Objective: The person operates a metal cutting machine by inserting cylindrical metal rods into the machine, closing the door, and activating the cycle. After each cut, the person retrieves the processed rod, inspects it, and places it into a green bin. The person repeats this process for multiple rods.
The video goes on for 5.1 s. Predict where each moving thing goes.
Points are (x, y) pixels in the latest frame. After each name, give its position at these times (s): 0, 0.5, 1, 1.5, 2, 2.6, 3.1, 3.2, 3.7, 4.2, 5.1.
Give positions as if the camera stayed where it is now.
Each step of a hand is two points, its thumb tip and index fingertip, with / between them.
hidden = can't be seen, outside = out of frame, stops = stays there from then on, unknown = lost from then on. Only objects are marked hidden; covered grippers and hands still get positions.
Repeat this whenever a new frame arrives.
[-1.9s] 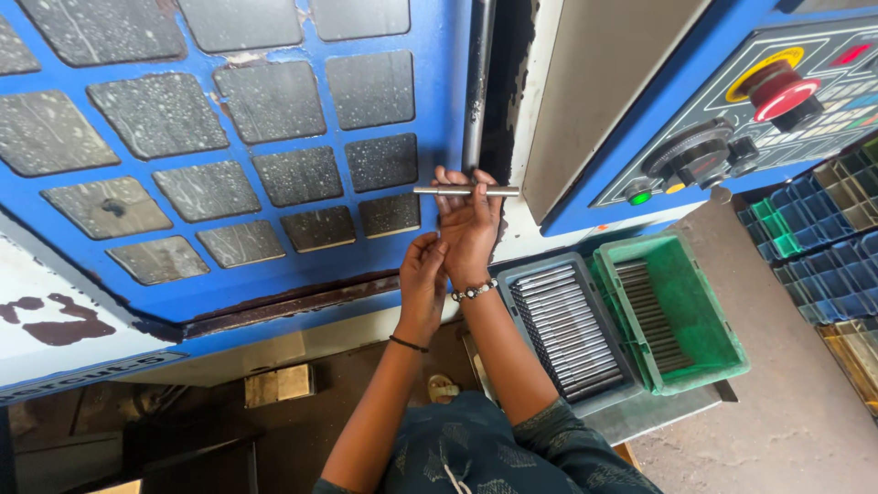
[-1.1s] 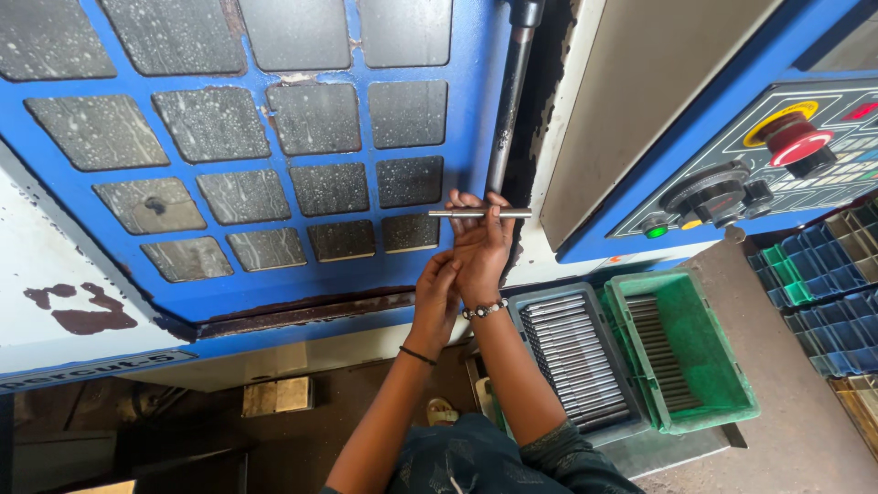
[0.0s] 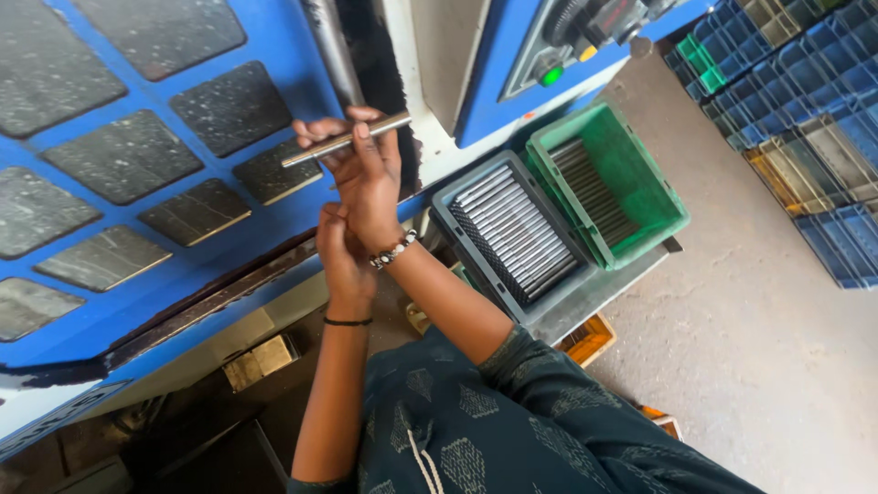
steel rod: (346, 140) (357, 137) (353, 127) (381, 110) (336, 86) (345, 102) (341, 123) (345, 125) (354, 130) (336, 131) (288, 238)
blue sliding machine door with grid windows: (144, 178) (144, 178) (144, 178) (144, 178) (144, 178) (144, 178) (144, 178) (144, 178) (144, 178) (144, 178) (58, 150)
left hand: (335, 210)/(343, 197) (342, 214)/(356, 199) (343, 202)/(364, 181) (378, 154)/(367, 146) (350, 139)/(365, 139) (359, 139)/(364, 135) (359, 168)/(365, 168) (360, 169)/(369, 174) (361, 163)/(372, 188) (351, 159)/(352, 165) (388, 133)/(372, 128)
right hand: (363, 125)/(352, 109) (375, 125)/(362, 116) (365, 116)/(356, 100) (390, 100)/(388, 79) (335, 70)/(334, 50) (347, 86)/(344, 70) (347, 109)/(341, 93) (349, 110)/(341, 95) (361, 115)/(352, 103) (316, 132)/(305, 120) (297, 243)/(286, 235)

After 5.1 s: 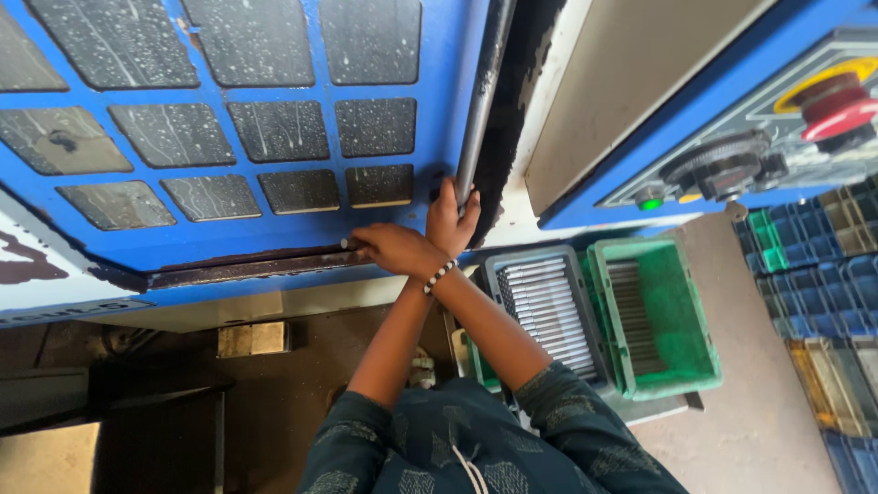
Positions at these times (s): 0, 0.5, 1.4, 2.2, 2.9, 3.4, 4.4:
steel rod: (353, 244) (344, 222) (273, 272) (316, 270) (340, 257) stops
blue sliding machine door with grid windows: (240, 110) (212, 122) (121, 98) (172, 87) (185, 75) (184, 83) (188, 88)
left hand: (477, 194)/(465, 184) (475, 196)/(467, 190) (381, 192)/(368, 191) (418, 183)/(408, 185) (455, 193)/(442, 186) stops
right hand: (358, 252)/(352, 241) (344, 237)/(342, 219) (276, 287)/(274, 275) (324, 285)/(315, 267) (346, 268)/(341, 254) (351, 266)/(347, 253) (352, 266)/(351, 255)

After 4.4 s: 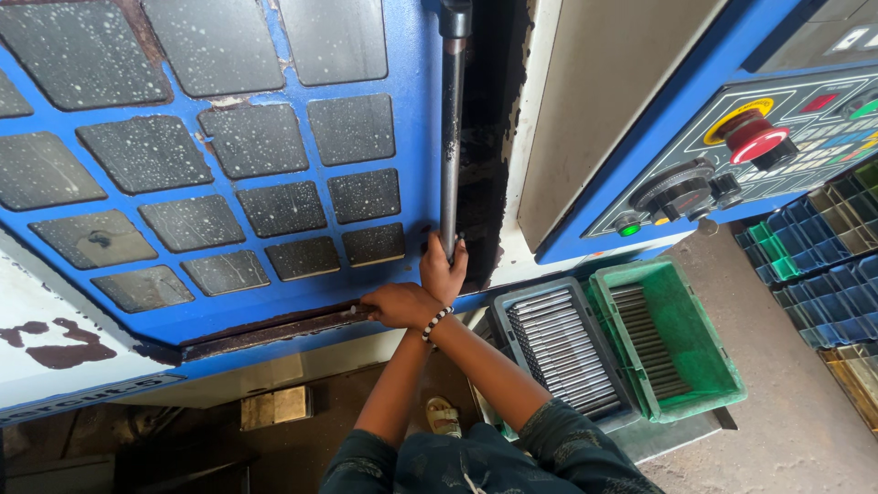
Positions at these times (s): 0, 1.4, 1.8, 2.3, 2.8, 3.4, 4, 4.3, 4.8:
steel rod: (362, 309) (364, 314) (363, 316) (362, 316) (363, 317) (363, 314) (362, 320) (365, 323) (373, 331)
right hand: (369, 320)/(367, 310) (371, 323)/(370, 316) (372, 325)/(367, 315) (372, 325)/(371, 319) (372, 325)/(370, 318) (371, 325)/(370, 316) (373, 333)/(361, 314) (362, 347)/(374, 324) (365, 351)/(384, 333)

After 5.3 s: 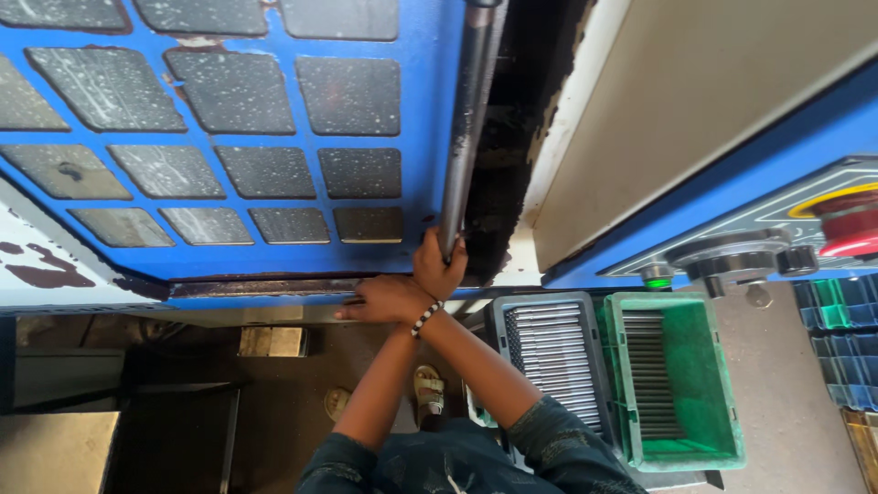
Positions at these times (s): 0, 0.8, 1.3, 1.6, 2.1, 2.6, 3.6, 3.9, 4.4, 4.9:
steel rod: (354, 301) (321, 286) (212, 286) (217, 291) (167, 283) (272, 198) (290, 144) (279, 146) (271, 143) (258, 139)
steel rod: hidden hidden hidden hidden hidden (265, 145) (310, 174) (303, 180) (275, 182) (282, 191)
blue sliding machine door with grid windows: (233, 140) (243, 135) (218, 137) (182, 146) (147, 167) (131, 179) (120, 198) (111, 200) (102, 211) (121, 209)
left hand: (462, 242)/(451, 231) (433, 244)/(422, 235) (358, 252)/(351, 247) (330, 256)/(322, 252) (269, 274)/(271, 276) (182, 260)/(172, 256) (165, 268)/(156, 260) (168, 272)/(157, 266) (169, 273)/(158, 273) (172, 274)/(163, 273)
right hand: (337, 317)/(366, 308) (315, 295)/(333, 285) (225, 298)/(231, 293) (194, 288)/(195, 308) (183, 276)/(154, 304) (283, 147)/(274, 156) (348, 139)/(311, 153) (329, 131)/(304, 151) (284, 123)/(275, 143) (260, 165)/(293, 157)

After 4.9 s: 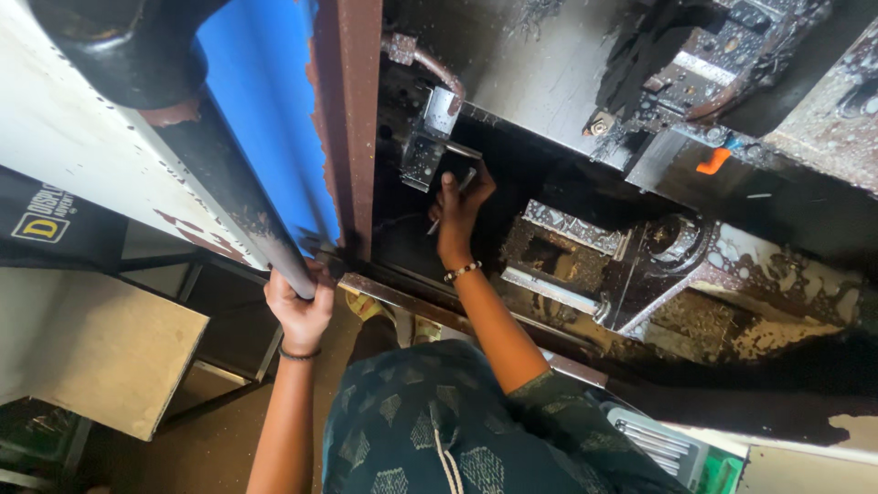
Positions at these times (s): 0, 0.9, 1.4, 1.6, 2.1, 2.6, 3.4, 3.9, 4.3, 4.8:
steel rod: (451, 202) (534, 322) outside outside outside (467, 483) (224, 467) outside outside outside
blue sliding machine door with grid windows: (274, 137) (268, 90) (318, 143) (318, 153) (350, 128) (499, 163) (499, 163) (499, 163) (499, 163) hidden
left hand: (324, 270)/(316, 268) (324, 246)/(314, 238) (320, 236)/(297, 204) (331, 241)/(298, 202) (449, 288)/(411, 235) (418, 476)/(421, 421) outside outside outside outside
right hand: (447, 174)/(476, 162) (535, 301)/(529, 290) outside outside outside (472, 477)/(467, 459) (232, 461)/(240, 446) outside outside outside

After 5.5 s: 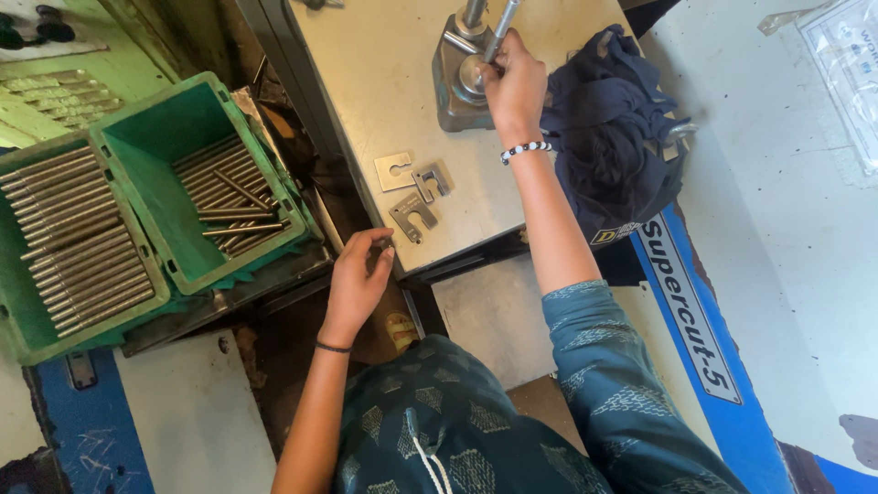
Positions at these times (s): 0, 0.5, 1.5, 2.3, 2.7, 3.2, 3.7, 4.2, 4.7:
steel rod: (241, 189) (241, 189) (241, 189) (241, 189) (241, 189) (241, 189) (239, 178) (206, 163) (37, 449)
left hand: (391, 250)/(389, 231) (390, 254)/(388, 235) (371, 274)/(367, 256) (339, 298)/(337, 281) (311, 312)/(306, 294) outside outside outside outside
right hand: (482, 66)/(495, 47) (482, 72)/(497, 57) (482, 60)/(499, 50) (485, 62)/(498, 59) (483, 61)/(499, 56) (350, 152)/(356, 127) (252, 198)/(254, 180) (216, 177)/(214, 176) (56, 464)/outside

